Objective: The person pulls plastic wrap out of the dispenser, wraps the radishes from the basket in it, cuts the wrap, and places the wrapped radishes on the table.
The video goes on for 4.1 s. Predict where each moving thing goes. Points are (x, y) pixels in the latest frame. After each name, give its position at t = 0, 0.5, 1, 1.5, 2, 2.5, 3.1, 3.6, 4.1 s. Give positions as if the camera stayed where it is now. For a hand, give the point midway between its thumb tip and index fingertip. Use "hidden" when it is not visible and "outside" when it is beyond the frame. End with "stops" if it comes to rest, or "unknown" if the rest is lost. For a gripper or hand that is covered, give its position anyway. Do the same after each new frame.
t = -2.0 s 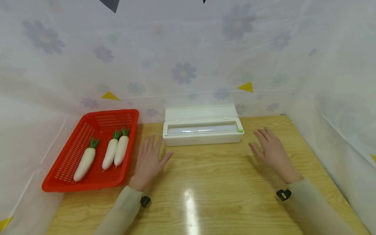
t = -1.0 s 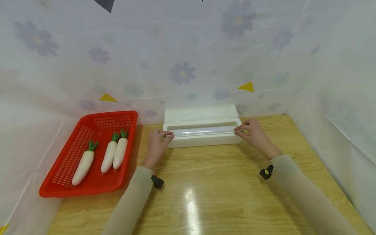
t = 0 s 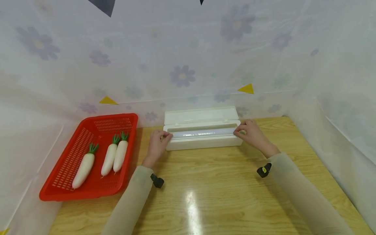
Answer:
clear plastic wrap sheet: (203, 134) (202, 134) (203, 134) (203, 132) (203, 130) (202, 128) (203, 125) stops
left hand: (173, 136) (173, 134) (174, 134) (173, 131) (171, 127) (169, 122) (167, 116) (165, 113) (162, 111)
right hand: (236, 134) (235, 131) (234, 131) (236, 127) (238, 122) (240, 117) (243, 112) (245, 108) (247, 106)

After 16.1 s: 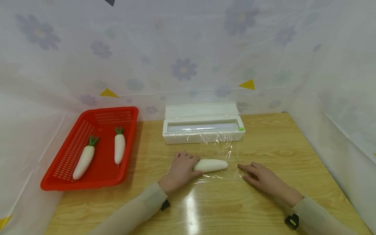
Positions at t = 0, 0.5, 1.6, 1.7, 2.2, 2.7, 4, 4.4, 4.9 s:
left hand: (204, 167) (203, 168) (200, 168) (200, 168) (200, 167) (199, 164) (183, 182) (183, 183) (180, 170)
right hand: (243, 172) (243, 172) (243, 172) (243, 172) (243, 172) (242, 172) (246, 181) (243, 175) (243, 163)

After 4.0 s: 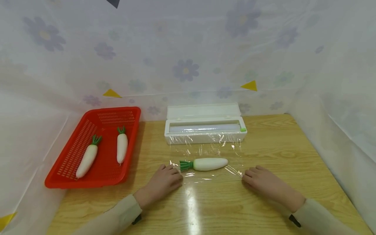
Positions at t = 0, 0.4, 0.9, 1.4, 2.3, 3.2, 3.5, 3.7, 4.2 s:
white radish with green top: (207, 164) (207, 164) (207, 164) (207, 162) (208, 161) (207, 158) (207, 155) (206, 153) (206, 150)
clear plastic wrap sheet: (206, 158) (207, 157) (208, 154) (207, 152) (207, 152) (207, 151) (207, 150) (206, 149) (206, 147)
left hand: (184, 182) (184, 183) (181, 170) (180, 159) (202, 166) (203, 158) (203, 156) (203, 154) (202, 152)
right hand: (248, 182) (244, 176) (245, 164) (243, 160) (243, 152) (216, 160) (216, 157) (215, 155) (216, 151)

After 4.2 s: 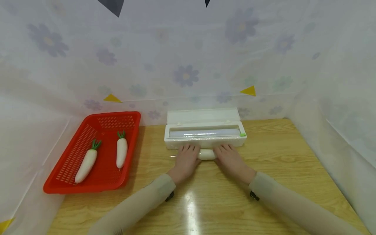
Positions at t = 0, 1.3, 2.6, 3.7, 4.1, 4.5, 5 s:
white radish with green top: (206, 154) (206, 151) (198, 152) stops
clear plastic wrap sheet: (206, 151) (206, 149) (198, 148) stops
green slide cutter tab: (243, 134) (243, 134) (243, 134) (243, 135) (241, 135) (234, 135) (207, 136)
left hand: (202, 156) (201, 153) (234, 140) (244, 135) (241, 135) (235, 136) (211, 137)
right hand: (216, 156) (217, 151) (241, 134) stops

